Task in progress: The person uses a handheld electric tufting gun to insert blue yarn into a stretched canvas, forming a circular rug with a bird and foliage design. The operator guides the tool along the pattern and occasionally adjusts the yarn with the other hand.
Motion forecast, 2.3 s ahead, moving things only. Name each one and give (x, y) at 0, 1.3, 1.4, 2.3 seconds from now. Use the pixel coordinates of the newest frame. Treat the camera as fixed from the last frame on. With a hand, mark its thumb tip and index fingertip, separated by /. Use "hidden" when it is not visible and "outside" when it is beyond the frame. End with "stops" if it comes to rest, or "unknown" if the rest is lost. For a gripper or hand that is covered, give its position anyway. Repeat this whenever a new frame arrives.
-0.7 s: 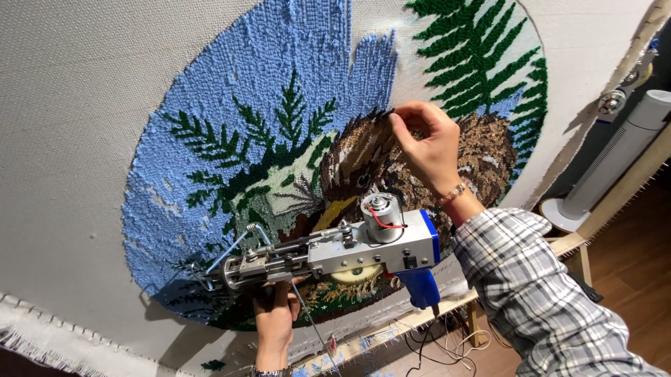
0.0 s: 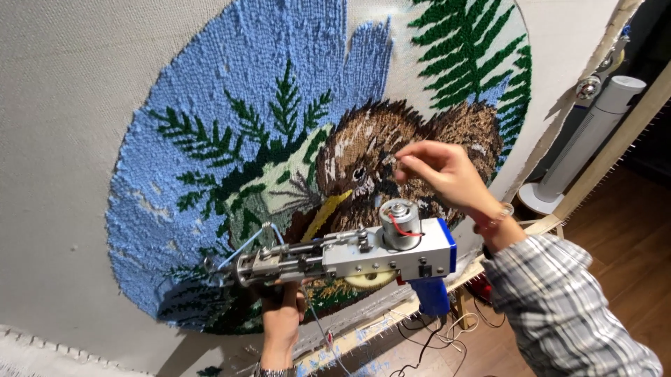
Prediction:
silver and blue tufting gun: (365, 254) (532, 283) (539, 285) (600, 237)
left hand: (295, 280)/(302, 295) (416, 276)/(421, 271) (422, 277)/(427, 272) (473, 206)/(473, 195)
right hand: (405, 166)/(395, 162) (551, 343)/(558, 344) (556, 344)/(548, 338) (595, 316)/(602, 310)

